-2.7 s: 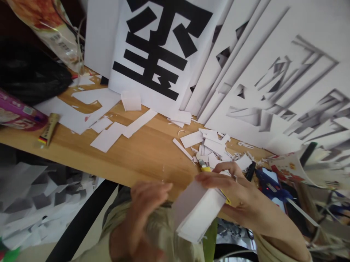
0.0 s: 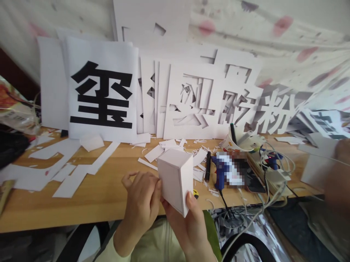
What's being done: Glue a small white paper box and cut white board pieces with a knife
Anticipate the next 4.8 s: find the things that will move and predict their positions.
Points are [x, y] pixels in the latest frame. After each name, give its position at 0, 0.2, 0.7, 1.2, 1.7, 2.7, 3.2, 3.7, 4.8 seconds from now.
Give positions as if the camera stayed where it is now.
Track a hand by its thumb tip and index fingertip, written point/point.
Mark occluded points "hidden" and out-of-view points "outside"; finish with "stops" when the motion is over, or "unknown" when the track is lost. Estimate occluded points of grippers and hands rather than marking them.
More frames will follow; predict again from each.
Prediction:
small white paper box: [176, 180] [176, 178] [190, 172] [185, 184] [199, 173] [179, 166] [178, 169] [170, 198] [103, 160]
yellow utility knife: [195, 194] [195, 194] [195, 194] [195, 194] [195, 194] [195, 194] [195, 194] [195, 194] [177, 179]
left hand: [155, 179]/[159, 191] [158, 185]/[162, 199] [159, 182]/[165, 192] [166, 183]/[167, 200] [156, 194]/[162, 210] unknown
right hand: [184, 190]/[176, 173] [191, 182]/[181, 171] [202, 178]/[187, 169] [196, 194]/[184, 180] [213, 177]/[200, 169] [180, 177]/[192, 165] [176, 178]/[194, 162] [171, 219]/[187, 185] [175, 188]/[174, 181]

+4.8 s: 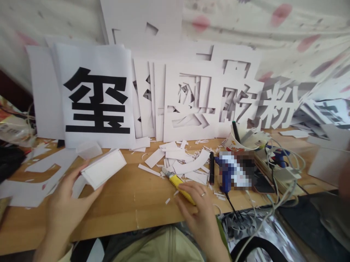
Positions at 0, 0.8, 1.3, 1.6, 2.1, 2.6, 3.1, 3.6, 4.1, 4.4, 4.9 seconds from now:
small white paper box: [102, 170] [116, 160] stops
yellow utility knife: [180, 186] [180, 183] [181, 180] [189, 181] [161, 229] [162, 225] [163, 227] [164, 223] [165, 220] [162, 212] [165, 223]
narrow white board strip: [149, 170] [151, 172] [144, 183] [137, 186] stops
left hand: [101, 178]/[88, 160] [144, 167]/[144, 171] [135, 182]/[133, 187] [119, 186]/[119, 191] outside/[155, 249] [159, 247]/[165, 222] [157, 254]/[160, 226] [159, 250]/[164, 224] [159, 248]/[164, 218] [161, 248]/[159, 214] [159, 258]/[165, 223]
right hand: [179, 196]/[177, 188] [182, 187]/[184, 181] [183, 185]/[185, 179] [190, 191]/[187, 183] [167, 242]/[158, 222] [165, 239]/[160, 222] [167, 237]/[161, 222] [168, 235]/[159, 219] [168, 235]/[159, 217] [164, 229]/[156, 212] [167, 241]/[158, 221]

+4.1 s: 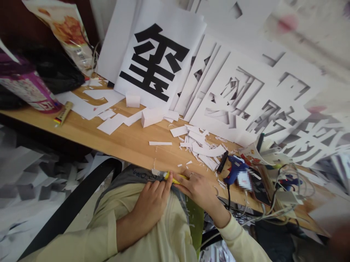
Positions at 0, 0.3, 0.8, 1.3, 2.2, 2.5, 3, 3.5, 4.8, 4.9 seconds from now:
yellow utility knife: [172, 178] [170, 173] [171, 180] [171, 178] [169, 179] [170, 176] [168, 168] [172, 170] [168, 160] [168, 162]
left hand: [161, 192]/[171, 177] [162, 194]/[167, 173] [160, 199]/[170, 180] [160, 200]/[170, 180] [163, 204]/[170, 178] [163, 203]/[170, 177] [162, 193]/[166, 167] [162, 196]/[168, 170] [159, 182]/[163, 162] [158, 186]/[163, 163]
right hand: [175, 185]/[170, 173] [174, 180]/[169, 168] [176, 188]/[169, 175] [176, 186]/[170, 173] [173, 185]/[168, 174] [175, 182]/[169, 172] [171, 173]/[168, 163] [175, 177]/[171, 167] [170, 163]/[168, 154] [171, 166]/[168, 157]

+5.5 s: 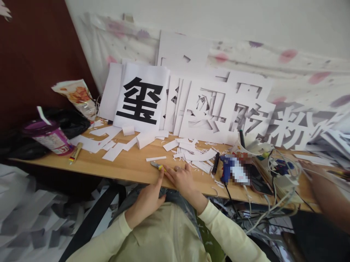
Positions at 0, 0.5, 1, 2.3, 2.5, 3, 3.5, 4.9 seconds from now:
yellow utility knife: [164, 169] [163, 171] [185, 168] [191, 162] stops
left hand: [161, 195]/[160, 169] [160, 197]/[160, 171] [153, 165]/[149, 163] [195, 164]/[197, 173] [206, 168]/[206, 173] [191, 148]/[188, 153] [186, 149]/[179, 163] [182, 162]/[192, 159]
right hand: [166, 173]/[164, 166] [166, 173]/[164, 166] [184, 170]/[186, 165] [201, 183]/[200, 198] [194, 186]/[199, 201] [188, 179]/[196, 198] [184, 183]/[193, 197] [191, 164]/[191, 144]

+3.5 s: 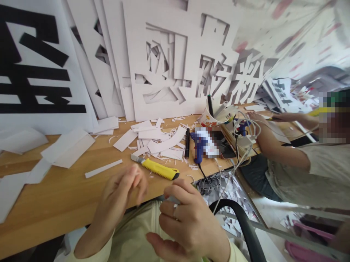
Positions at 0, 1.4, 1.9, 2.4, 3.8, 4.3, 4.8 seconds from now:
small white paper box: [68, 148] [68, 148] [68, 148] [68, 148] [68, 148] [68, 148] [101, 148]
left hand: [138, 165]/[132, 192] [135, 197]/[154, 174] [146, 170]/[161, 149] [187, 196]/[213, 180] [188, 202]/[199, 197] [62, 156]/[32, 141] [82, 161]/[42, 142]
right hand: [145, 233]/[166, 234] [147, 215]/[141, 160] [134, 208]/[132, 159] [286, 210]/[302, 203] unknown

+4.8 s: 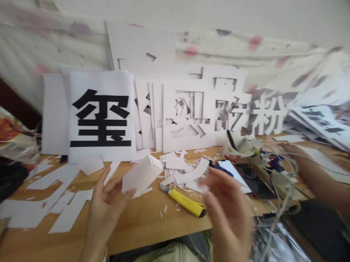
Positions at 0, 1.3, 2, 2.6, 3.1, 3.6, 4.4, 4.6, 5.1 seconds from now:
small white paper box: [142, 175] [179, 203] [174, 203] [181, 220] [166, 199] [166, 203] [128, 182] stops
left hand: [133, 185]/[110, 168] [165, 212]/[138, 181] [161, 202]/[161, 189] [172, 210]/[170, 198] [160, 210]/[162, 200] [154, 221]/[169, 224] unknown

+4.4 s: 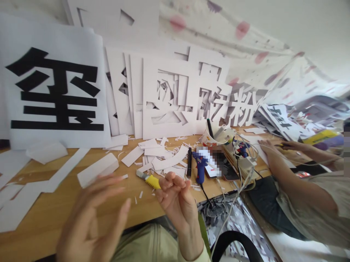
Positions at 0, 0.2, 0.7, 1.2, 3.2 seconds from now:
right hand: [190, 181]/[182, 187] [182, 189]/[176, 188] [183, 223]/[152, 176] [184, 237]/[152, 183] unknown

